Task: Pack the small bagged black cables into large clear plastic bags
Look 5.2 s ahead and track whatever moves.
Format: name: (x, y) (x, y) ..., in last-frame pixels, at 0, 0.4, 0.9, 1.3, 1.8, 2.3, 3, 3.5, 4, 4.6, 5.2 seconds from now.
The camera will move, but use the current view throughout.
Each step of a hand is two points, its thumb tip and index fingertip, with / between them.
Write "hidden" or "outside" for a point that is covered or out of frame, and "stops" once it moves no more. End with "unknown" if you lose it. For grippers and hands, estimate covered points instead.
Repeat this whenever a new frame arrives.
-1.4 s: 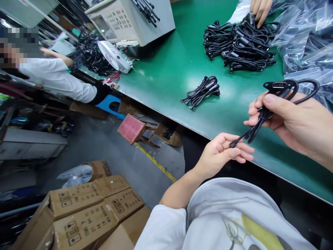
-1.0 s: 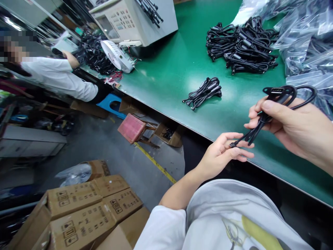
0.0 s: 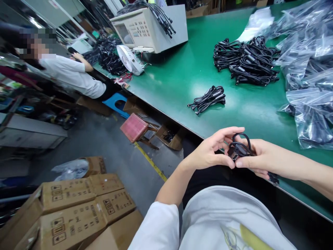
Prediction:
coiled black cable: (241, 149) (237, 160) (235, 163) (238, 160) (243, 173) (241, 161) (247, 150) (287, 134) (301, 125) (290, 130) (282, 128)
left hand: (241, 169)/(243, 130) (235, 161)/(242, 146) (227, 160)/(234, 156) (222, 160)/(226, 161) (230, 183)/(250, 169) (240, 167)/(245, 150) (249, 156)/(254, 146) (269, 163)/(261, 145) (285, 172)/(270, 166) (279, 170)/(268, 166) (273, 162)/(264, 160)
right hand: (233, 168)/(237, 160) (232, 172)/(232, 169) (237, 168)/(237, 165) (244, 163)/(250, 163) (257, 176)/(259, 177) (252, 166)/(246, 155) (253, 161)/(248, 147) (278, 123)/(275, 129) (300, 116)/(294, 122) (286, 119)/(284, 128) (280, 123)/(272, 122)

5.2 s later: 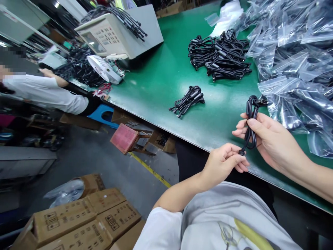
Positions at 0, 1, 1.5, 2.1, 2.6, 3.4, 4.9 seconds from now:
coiled black cable: (252, 122) (248, 119) (235, 131) (235, 129) (241, 132) (255, 139) (285, 111)
coiled black cable: hidden hidden hidden hidden (198, 92) (237, 156) (255, 124)
left hand: (248, 156)/(243, 154) (248, 156)/(236, 131) (231, 131)/(233, 113) (207, 110)/(208, 98) (200, 102)/(198, 97) (233, 143)/(232, 135) (239, 162)/(235, 152)
right hand: (248, 117)/(243, 116) (238, 129)/(237, 130) (232, 141)/(233, 126) (234, 140)/(239, 138) unknown

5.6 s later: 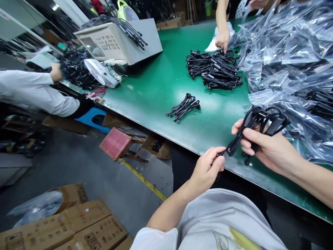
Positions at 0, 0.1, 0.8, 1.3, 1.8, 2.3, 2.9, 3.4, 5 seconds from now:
coiled black cable: (273, 126) (275, 125) (265, 122) (265, 125) (249, 144) (246, 149) (246, 148) (260, 131) hidden
coiled black cable: (247, 126) (247, 127) (245, 124) (253, 130) (240, 145) (237, 150) (235, 151) (250, 133) hidden
coiled black cable: hidden hidden hidden (185, 103) (221, 136) (217, 142) (223, 147) (239, 139) (248, 140)
left hand: (225, 157)/(229, 153) (226, 155)/(233, 157) (229, 150)/(234, 145) (190, 109)/(189, 108) (229, 139)/(224, 135) (216, 139)/(211, 128) (212, 139)/(212, 135) (227, 154)/(222, 144) (212, 150)/(203, 140)
right hand: (242, 128)/(236, 125) (241, 129)/(236, 128) (237, 126)/(230, 122) (242, 128)/(245, 135) (228, 154)/(230, 154) (223, 161)/(222, 158) (227, 158)/(224, 162) (234, 133)/(233, 133) (240, 147)/(242, 138)

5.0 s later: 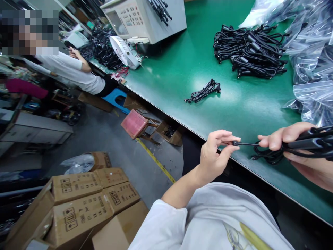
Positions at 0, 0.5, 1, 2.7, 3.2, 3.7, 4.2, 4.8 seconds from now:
coiled black cable: hidden hidden hidden hidden hidden hidden (250, 116) (264, 157)
left hand: (239, 148)/(229, 134) (238, 148)/(228, 136) (239, 152)/(233, 143) (201, 138)/(201, 139) unknown

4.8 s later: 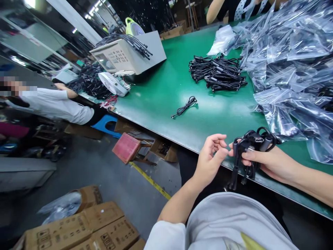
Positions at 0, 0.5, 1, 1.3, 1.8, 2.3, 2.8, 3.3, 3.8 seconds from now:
coiled black cable: (239, 157) (233, 154) (231, 153) (231, 153) (232, 159) (233, 155) (250, 136) stops
left hand: (231, 152)/(228, 143) (229, 152)/(221, 142) (225, 148)/(220, 140) (229, 152)/(224, 138) (221, 149)/(222, 143) (222, 146)/(220, 133) (244, 166)/(244, 166) (243, 165)/(244, 166) (240, 162)/(241, 165)
right hand: (239, 154)/(237, 153) (229, 162)/(229, 156) (229, 159)/(227, 153) (229, 164)/(231, 158) (229, 162)/(236, 162) (231, 159)/(237, 156) (245, 130)/(248, 129) (245, 129)/(249, 128) (243, 131)/(246, 131)

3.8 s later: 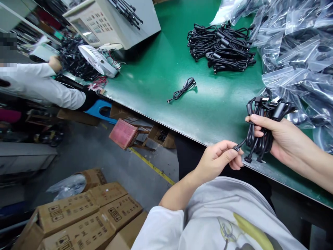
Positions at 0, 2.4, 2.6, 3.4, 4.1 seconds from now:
coiled black cable: (183, 90) (239, 132) (241, 132) (232, 141) (239, 144)
left hand: (240, 151)/(241, 154) (235, 142)/(242, 135) (237, 142)/(236, 134) (231, 135)/(230, 139) (233, 130)/(227, 133)
right hand: (248, 117)/(249, 117) (248, 124)/(249, 127) unknown

